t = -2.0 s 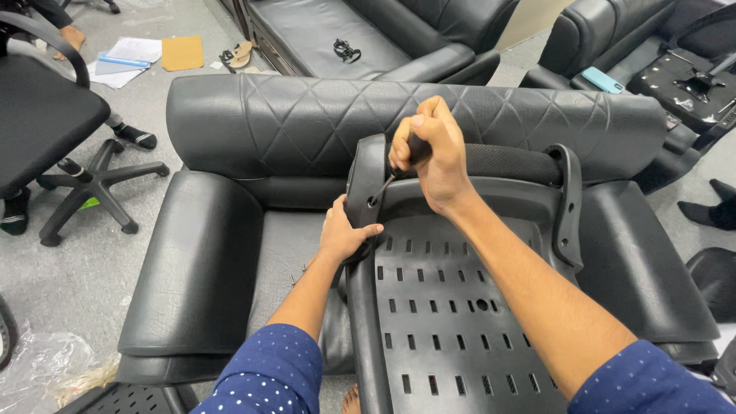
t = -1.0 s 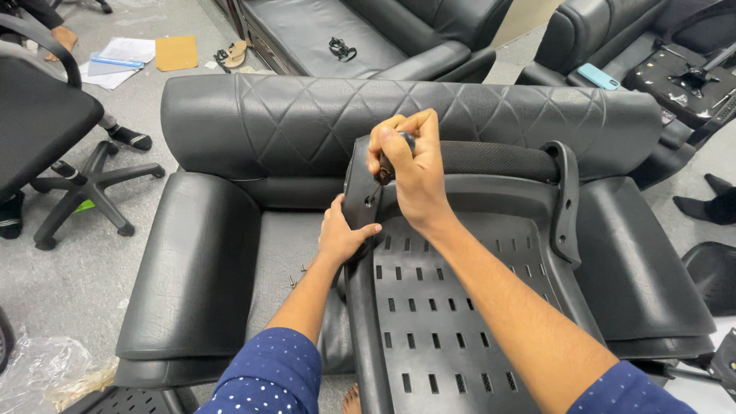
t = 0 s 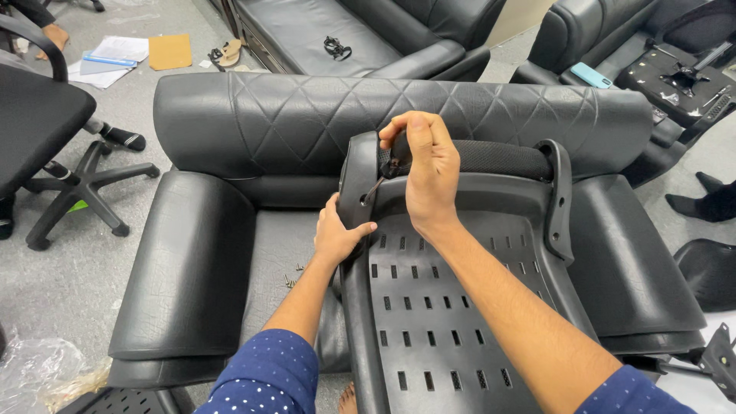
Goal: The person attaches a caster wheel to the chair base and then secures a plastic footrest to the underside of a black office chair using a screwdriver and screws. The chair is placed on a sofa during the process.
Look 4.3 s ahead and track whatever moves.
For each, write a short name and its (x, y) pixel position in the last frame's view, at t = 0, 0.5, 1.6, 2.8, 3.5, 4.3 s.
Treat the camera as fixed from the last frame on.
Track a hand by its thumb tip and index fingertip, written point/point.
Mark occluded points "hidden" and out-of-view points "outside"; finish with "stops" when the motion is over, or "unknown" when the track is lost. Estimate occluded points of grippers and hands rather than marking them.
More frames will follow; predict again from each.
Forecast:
black-handled screwdriver: (391, 166) (400, 165) (387, 164) (388, 163) (406, 164) (402, 160)
right hand: (419, 121)/(396, 133) (425, 117)/(415, 135) (404, 112)/(406, 116) (400, 122)/(404, 126) (432, 111)/(421, 139) (432, 96)/(421, 114)

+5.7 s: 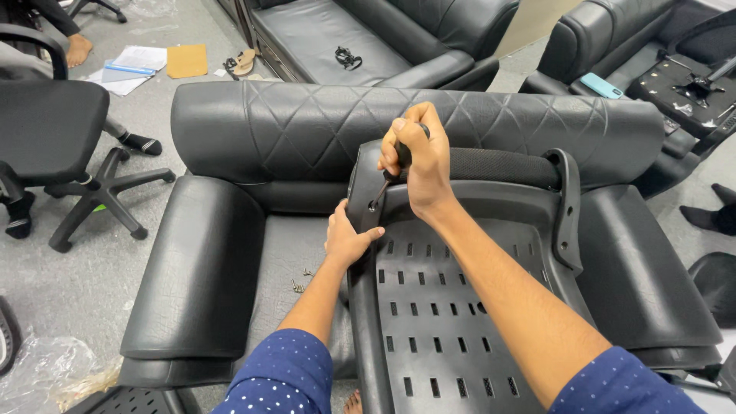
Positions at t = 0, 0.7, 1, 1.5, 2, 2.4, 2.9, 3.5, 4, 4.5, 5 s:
left hand: (382, 233)/(343, 200) (381, 234)/(342, 200) (382, 235)/(343, 200) (378, 235)/(340, 202) (353, 180)/(357, 170) (382, 181)/(392, 178) (381, 185)/(390, 173) (381, 185)/(389, 179) (381, 182)/(388, 176) (363, 208)/(367, 211) (382, 171)/(391, 153)
right hand: (401, 121)/(408, 132) (422, 113)/(424, 121) (426, 121)/(400, 126) (428, 119)/(430, 132) (408, 107)/(415, 114) (418, 98)/(417, 117) (422, 93)/(406, 102) (416, 105)/(406, 126) (412, 116)/(399, 111) (415, 108)/(405, 126) (416, 103)/(400, 118)

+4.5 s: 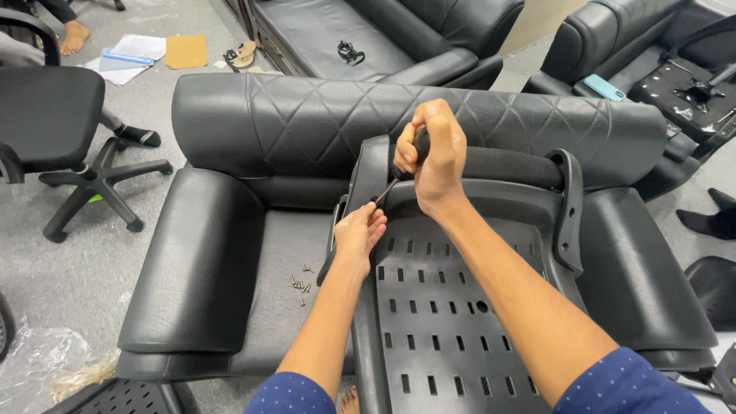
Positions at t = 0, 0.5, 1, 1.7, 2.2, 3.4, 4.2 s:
black-handled screwdriver: (404, 169) (402, 162) (413, 157) (409, 156) stops
left hand: (370, 206)/(375, 209) (393, 170)/(403, 152) (416, 174)/(408, 158) (418, 176)/(404, 155) (416, 174)/(397, 158) (414, 173)/(412, 152) (414, 173)/(404, 155)
right hand: (430, 107)/(419, 125) (433, 102)/(415, 117) (451, 99)/(437, 111) (435, 106)/(422, 114) (428, 104)/(420, 105) (432, 103)/(423, 107) (429, 109)/(428, 100)

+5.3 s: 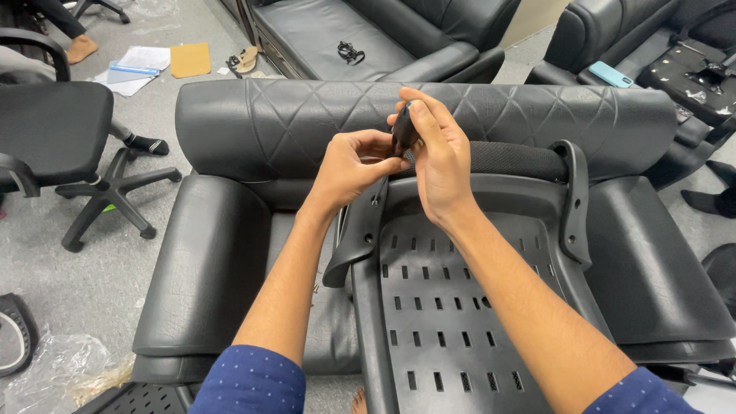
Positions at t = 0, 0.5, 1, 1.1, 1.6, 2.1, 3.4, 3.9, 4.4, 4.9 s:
right hand: (419, 104)/(404, 88) (404, 113)/(415, 89) (400, 113)/(405, 87) (402, 113)/(414, 81) (410, 115)/(421, 81) (400, 124)/(407, 87) (408, 111)/(412, 84) (421, 107)/(414, 86) (422, 113)/(416, 96) (413, 114)/(411, 91)

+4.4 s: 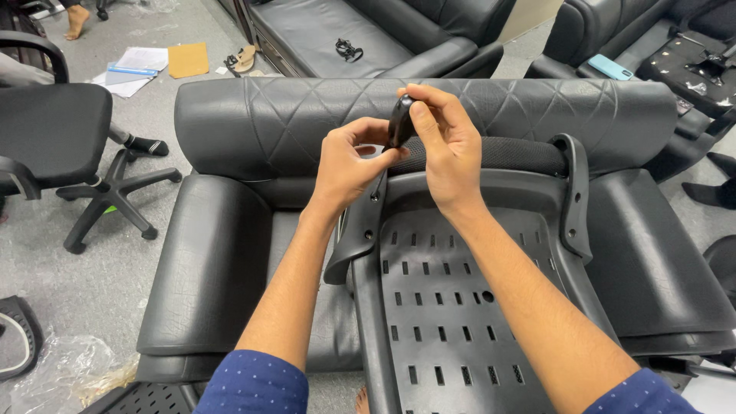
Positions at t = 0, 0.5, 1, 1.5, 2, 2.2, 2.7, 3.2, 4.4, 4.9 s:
black-handled screwdriver: (397, 136) (396, 135) (398, 137) (392, 138) (395, 134) (395, 134) (394, 134) (402, 135) (607, 258) (575, 227)
left hand: (404, 152)/(398, 134) (403, 152)/(396, 132) (407, 154)/(395, 140) (405, 152)/(391, 143) (402, 148)/(393, 137) (399, 152)/(396, 130) (404, 153)/(397, 130) (409, 152)/(399, 132) (386, 224)/(347, 185) (378, 226)/(342, 189)
right hand: (419, 112)/(412, 95) (410, 114)/(408, 90) (402, 119)/(408, 93) (398, 123)/(403, 98) (404, 115)/(405, 90) (397, 118)/(403, 88) (396, 115)/(400, 86) (414, 117)/(429, 82) (560, 225)/(581, 212) (550, 241)/(571, 226)

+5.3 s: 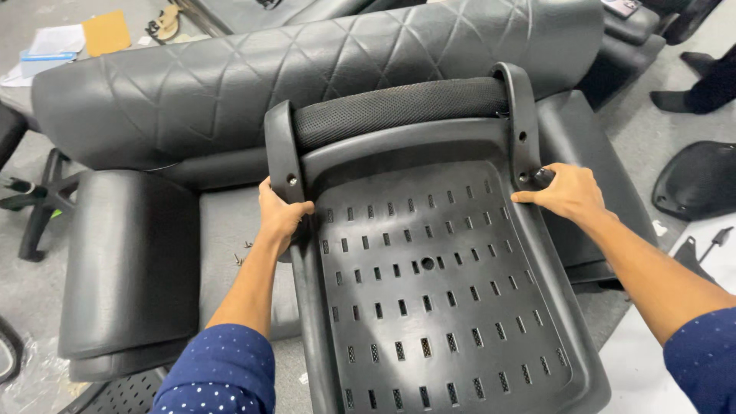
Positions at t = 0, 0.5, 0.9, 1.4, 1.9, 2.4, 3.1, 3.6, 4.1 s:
black-handled screwdriver: (547, 179) (550, 199) (547, 200) (601, 190) (619, 111) (610, 119) (607, 121) (602, 134) (595, 120)
black slotted plastic chair back with side brackets: (422, 252) (408, 235) (408, 232) (401, 236) (404, 233) stops
left hand: (311, 208)/(277, 176) (321, 166)/(301, 132) (324, 165)/(301, 129) (452, 149)/(449, 117) (514, 156)/(538, 136) (516, 155)/(537, 131) (501, 180)/(517, 130) stops
right hand: (516, 200)/(547, 174) (509, 207)/(542, 193) (511, 207)/(537, 199) (628, 145)/(624, 151) (678, 77)/(683, 66) (688, 76)/(664, 79) (694, 75)/(653, 90) (681, 86)/(641, 111) (667, 79)/(647, 93)

